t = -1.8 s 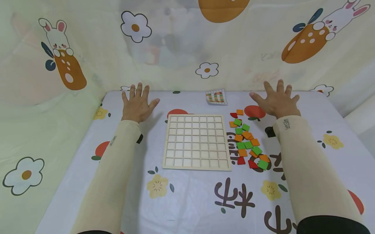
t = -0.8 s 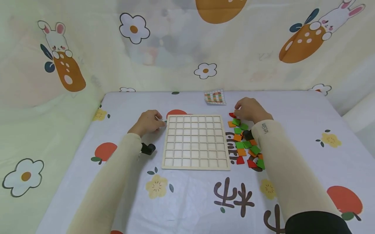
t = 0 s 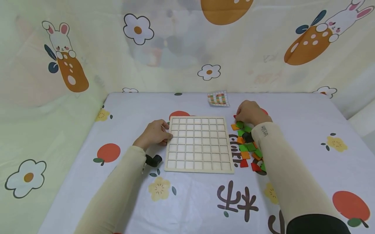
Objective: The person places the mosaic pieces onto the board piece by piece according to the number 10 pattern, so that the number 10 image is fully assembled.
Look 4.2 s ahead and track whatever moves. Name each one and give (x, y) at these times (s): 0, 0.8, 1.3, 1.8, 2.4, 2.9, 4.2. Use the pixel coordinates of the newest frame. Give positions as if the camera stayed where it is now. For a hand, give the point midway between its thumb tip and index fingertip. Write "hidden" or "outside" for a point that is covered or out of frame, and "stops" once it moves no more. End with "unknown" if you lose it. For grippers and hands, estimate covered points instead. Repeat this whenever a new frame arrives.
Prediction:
red quarter-circle mosaic piece: (235, 117) (235, 117) (226, 120) (217, 124) (214, 126) stops
right hand: (241, 120) (239, 116) (232, 118) (224, 122) (221, 123) (220, 124) (240, 118)

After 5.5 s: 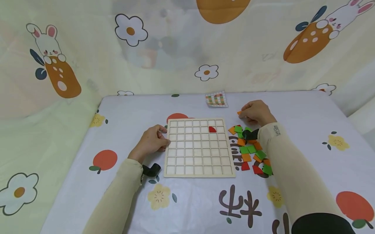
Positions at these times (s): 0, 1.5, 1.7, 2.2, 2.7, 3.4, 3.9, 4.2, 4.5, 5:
orange square mosaic piece: (240, 113) (214, 123) (210, 125) (206, 127) stops
right hand: (244, 114) (221, 121) (217, 122) (212, 124) (211, 124) (212, 124) (237, 119) (241, 125) (242, 128) (244, 131)

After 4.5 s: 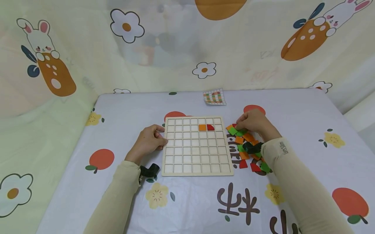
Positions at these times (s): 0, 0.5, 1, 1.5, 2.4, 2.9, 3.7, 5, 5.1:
red quarter-circle mosaic piece: (234, 125) (237, 128) (237, 127) (235, 124) (215, 124) (205, 125) (196, 125) stops
right hand: (240, 126) (242, 129) (242, 129) (238, 121) (220, 121) (210, 122) (203, 122) (205, 121) (209, 120)

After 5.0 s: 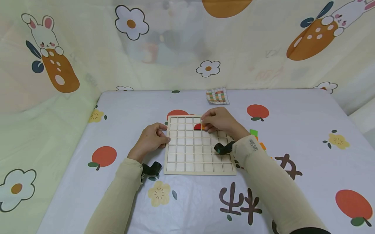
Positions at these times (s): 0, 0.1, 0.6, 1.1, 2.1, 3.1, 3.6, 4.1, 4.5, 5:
green square mosaic piece: (234, 134) (234, 134) (234, 134) (234, 133) (234, 135) (221, 131) (216, 133) stops
right hand: (208, 121) (212, 120) (237, 126) (238, 132) (238, 134) (227, 127) (222, 128) stops

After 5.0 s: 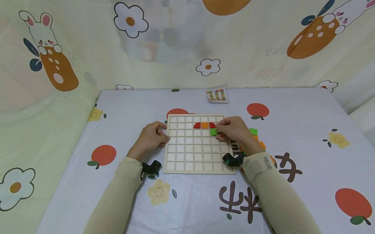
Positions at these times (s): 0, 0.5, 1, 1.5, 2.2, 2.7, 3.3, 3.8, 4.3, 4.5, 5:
green square mosaic piece: (254, 131) (254, 131) (254, 131) (254, 131) (248, 132) (245, 131) (242, 131) (229, 127) (213, 127) (207, 129) (201, 131)
right hand: (220, 127) (220, 129) (226, 127) (257, 128) (251, 134) (249, 132) (246, 128) (235, 123) (220, 124) (214, 125) (208, 127)

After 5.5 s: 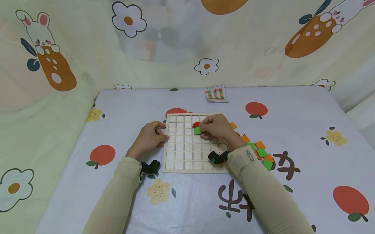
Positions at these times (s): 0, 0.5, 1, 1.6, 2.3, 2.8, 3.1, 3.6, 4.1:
orange square mosaic piece: (233, 125) (233, 125) (232, 126) (231, 126) (229, 128) (220, 133) (218, 135) (215, 138) (214, 139)
right hand: (205, 127) (205, 127) (229, 121) (236, 126) (235, 124) (227, 130) (225, 132) (222, 134) (221, 135)

